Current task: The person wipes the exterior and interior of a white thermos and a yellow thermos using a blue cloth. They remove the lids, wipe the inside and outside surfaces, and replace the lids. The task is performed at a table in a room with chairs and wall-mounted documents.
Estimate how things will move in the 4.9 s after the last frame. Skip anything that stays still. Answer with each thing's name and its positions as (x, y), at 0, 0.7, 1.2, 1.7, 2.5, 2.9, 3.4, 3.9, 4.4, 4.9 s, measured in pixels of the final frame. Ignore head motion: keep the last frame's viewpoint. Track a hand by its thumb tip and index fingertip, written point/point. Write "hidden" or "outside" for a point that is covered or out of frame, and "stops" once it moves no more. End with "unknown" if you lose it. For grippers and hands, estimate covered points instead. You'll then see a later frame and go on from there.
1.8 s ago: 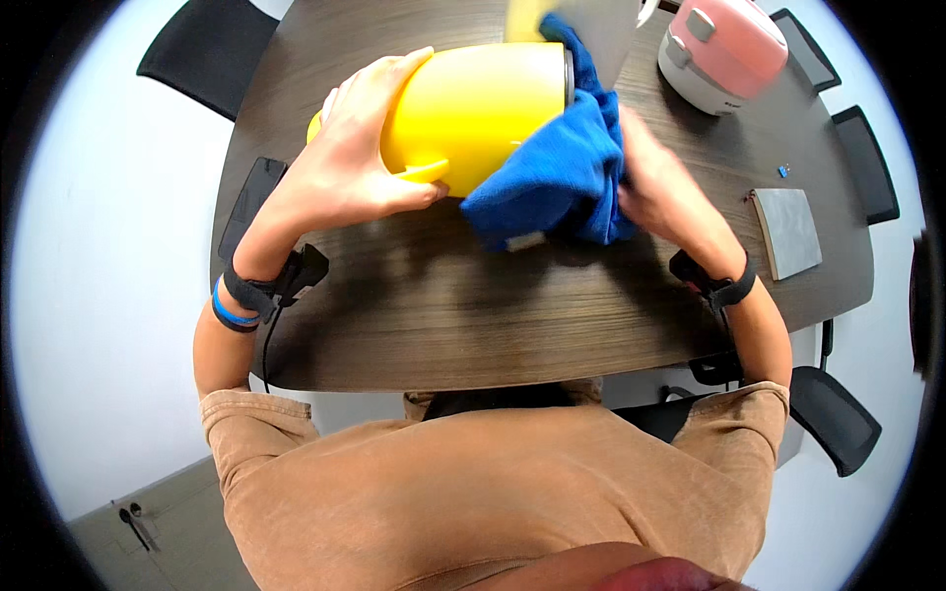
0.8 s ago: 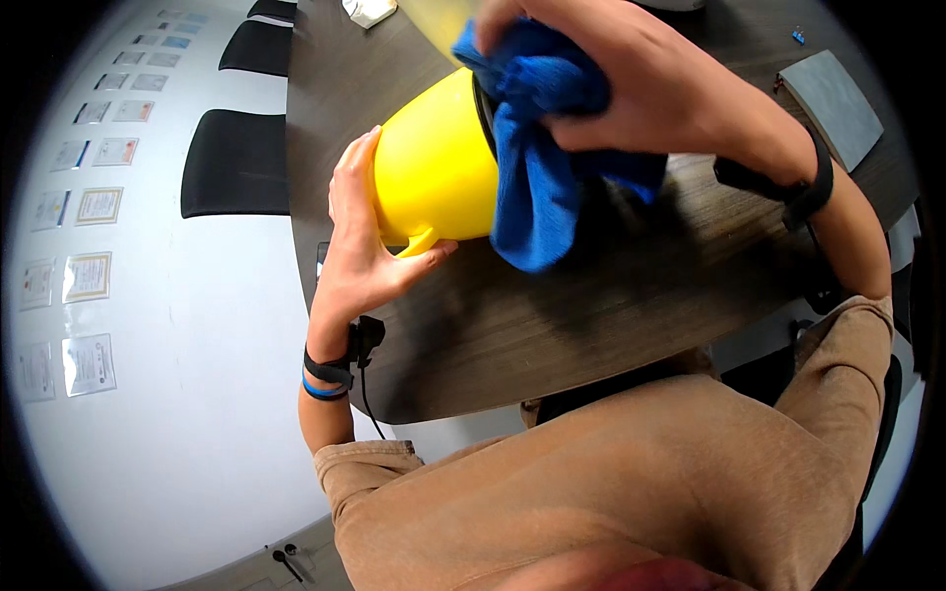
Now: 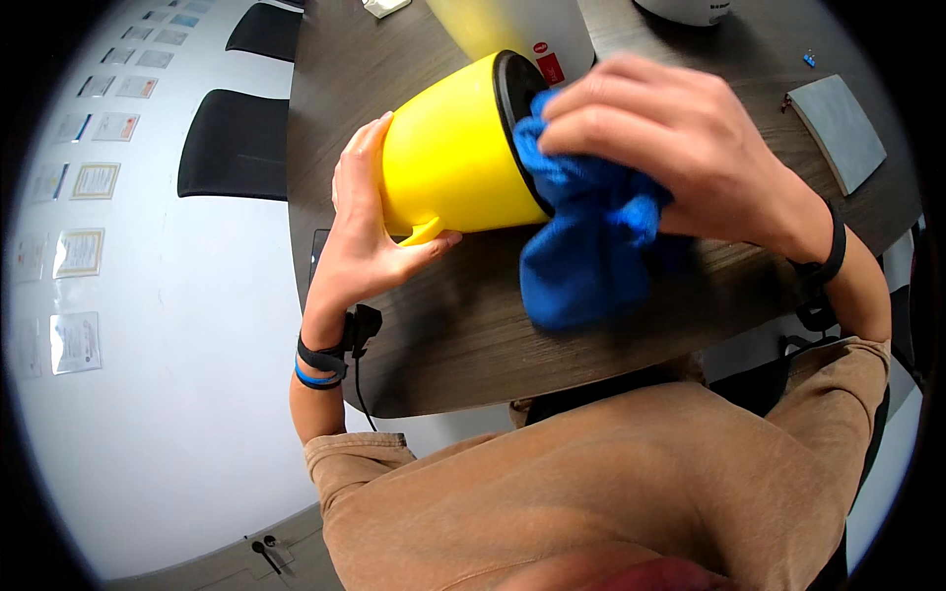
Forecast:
yellow thermos: (443, 152) (430, 164) (437, 157) (449, 156) (435, 169) (429, 176) (435, 171) (428, 186) (426, 189) (426, 179)
blue cloth: (588, 214) (566, 138) (618, 178) (629, 233) (601, 258) (586, 243) (617, 229) (557, 138) (574, 168) (667, 158)
right hand: (597, 174)/(556, 135) (575, 104)/(509, 71) (610, 124)/(555, 86) (638, 175)/(588, 154) (614, 188)/(568, 192) (603, 186)/(558, 197) (628, 169)/(594, 142) (565, 90)/(499, 34) (615, 131)/(558, 76) (652, 96)/(614, 97)

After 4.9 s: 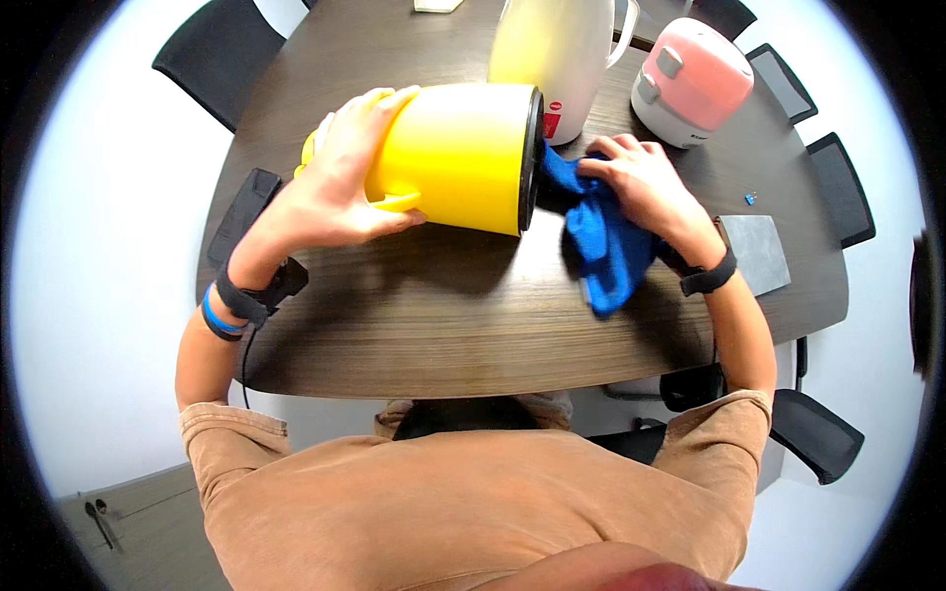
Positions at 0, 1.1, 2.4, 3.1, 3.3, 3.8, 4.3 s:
yellow thermos: (438, 155) (449, 117) (414, 6) stops
blue cloth: (603, 229) (645, 202) (645, 197) stops
white thermos: (556, 59) (556, 59) (556, 59) (551, 80) (549, 79) (555, 79) (563, 78)
left hand: (412, 210)/(420, 95) (394, 150)/(506, 141) (516, 93)/outside (550, 110)/(517, 6) (548, 113)/(527, 10) (554, 113)/(538, 17) (559, 114)/(542, 16)
right hand: (609, 179)/(578, 168) (658, 162)/(633, 144) (657, 169)/(632, 145) (665, 73)/(671, 22) (583, 4)/outside (595, 17)/outside (609, 12)/outside

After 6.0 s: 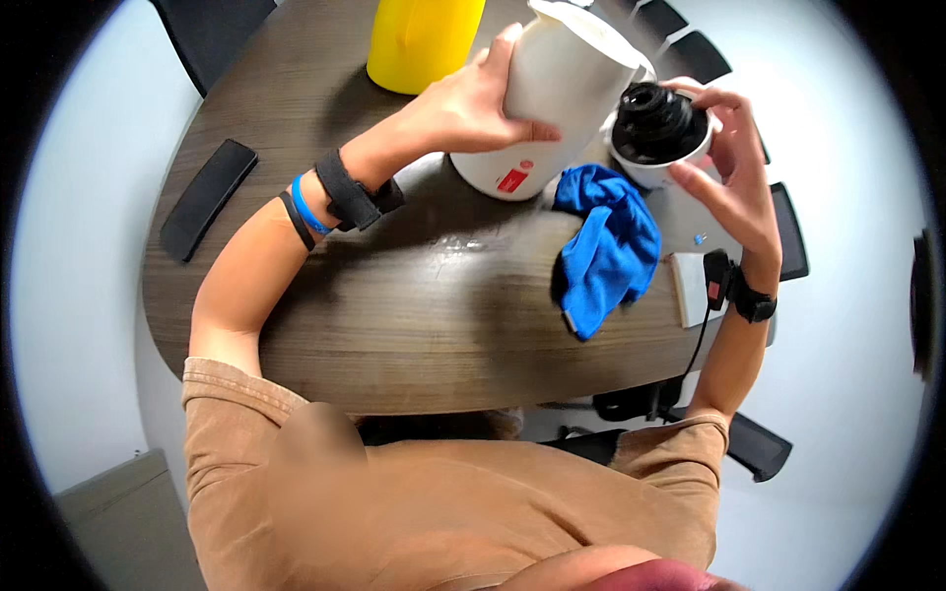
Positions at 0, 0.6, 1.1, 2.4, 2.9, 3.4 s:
blue cloth: (609, 244) (609, 244) (583, 268) (516, 264) (533, 236) (513, 250)
white thermos: (544, 103) (542, 145) stops
white thermos lid with black stopper: (658, 130) (506, 231) (519, 238) (448, 204) (459, 207) (470, 208)
left hand: (550, 139)/(527, 30) (497, 140)/(469, 92) (494, 277)/(536, 194) (403, 221)/(497, 160) (433, 231)/(486, 169) (447, 241)/(490, 173)
right hand: (669, 168)/(688, 98) (523, 268)/(533, 224) (582, 273)/(569, 189) (503, 249)/(490, 207) (528, 220)/(506, 183) (510, 239)/(503, 184)

